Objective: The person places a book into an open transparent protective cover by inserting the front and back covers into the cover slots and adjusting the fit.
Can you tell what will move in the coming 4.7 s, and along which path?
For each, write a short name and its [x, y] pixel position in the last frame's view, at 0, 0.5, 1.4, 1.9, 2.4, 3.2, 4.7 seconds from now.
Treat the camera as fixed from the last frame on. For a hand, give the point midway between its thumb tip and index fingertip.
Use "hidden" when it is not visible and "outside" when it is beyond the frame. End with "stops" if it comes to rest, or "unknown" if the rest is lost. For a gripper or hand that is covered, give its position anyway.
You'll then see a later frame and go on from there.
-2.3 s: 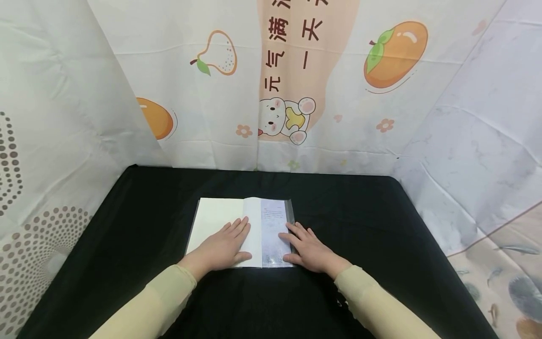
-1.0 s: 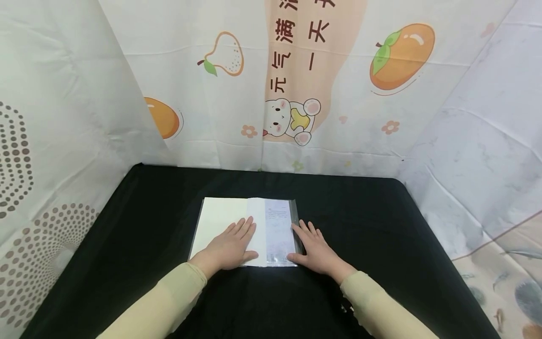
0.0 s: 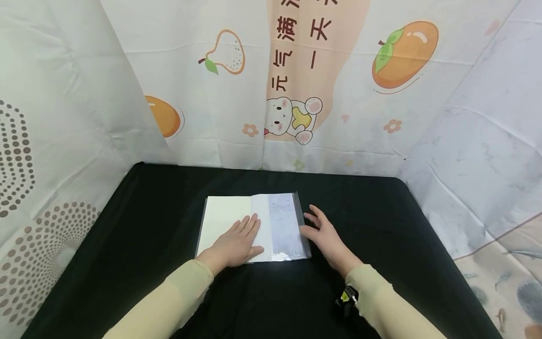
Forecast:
right hand: [310, 218] [303, 227] [300, 228] [298, 229] [296, 229] [299, 227] [265, 235]

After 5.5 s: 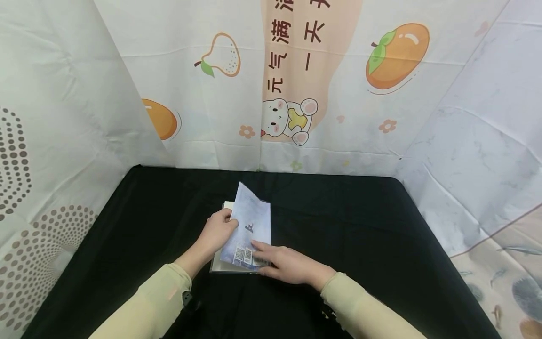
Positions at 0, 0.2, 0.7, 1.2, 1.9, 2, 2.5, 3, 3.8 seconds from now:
left hand: [241, 222] [237, 225] [234, 227] [227, 217] [232, 220] [231, 220] [230, 224] [230, 233] [228, 246]

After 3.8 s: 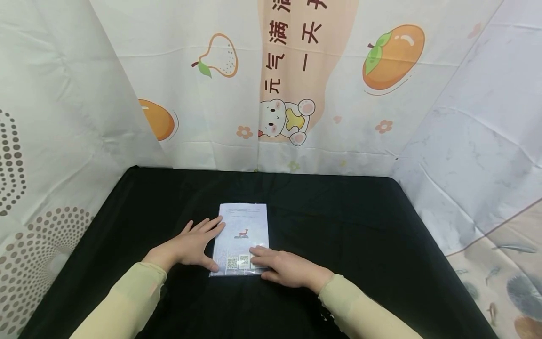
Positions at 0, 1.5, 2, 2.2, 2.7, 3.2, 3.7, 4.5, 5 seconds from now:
lavender book with deer illustration: [241, 238] [263, 233] [266, 231] stops
transparent plastic book cover: [241, 238] [263, 233] [266, 231] stops
left hand: [226, 247] [250, 240] unknown
right hand: [260, 271] [284, 259] [289, 254] [289, 254] [293, 248] [295, 248] unknown

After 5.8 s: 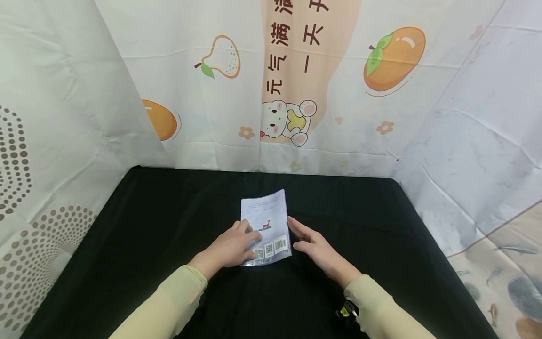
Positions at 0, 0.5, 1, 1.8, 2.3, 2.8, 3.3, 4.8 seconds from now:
lavender book with deer illustration: [266, 228] [263, 227] [259, 227] [254, 227] [254, 227] [253, 227] [250, 223] [269, 225]
transparent plastic book cover: [266, 228] [263, 227] [259, 227] [254, 227] [254, 227] [253, 227] [250, 223] [269, 225]
left hand: [263, 249] [265, 247] [271, 231] [269, 228] [268, 227] [267, 235] [259, 230] [254, 234]
right hand: [296, 231] [291, 230] [285, 227] [274, 227] [271, 229] [275, 222] [268, 225] [295, 225]

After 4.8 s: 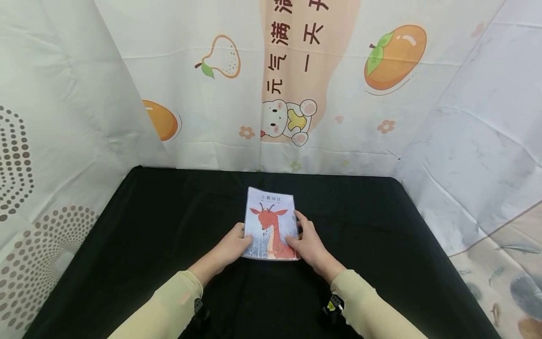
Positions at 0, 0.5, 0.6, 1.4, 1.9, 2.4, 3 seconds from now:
left hand: [255, 234] [259, 237] [259, 239] [261, 248] stops
right hand: [295, 225] [292, 237] [291, 238] [288, 249] [288, 258] [287, 255] [287, 250]

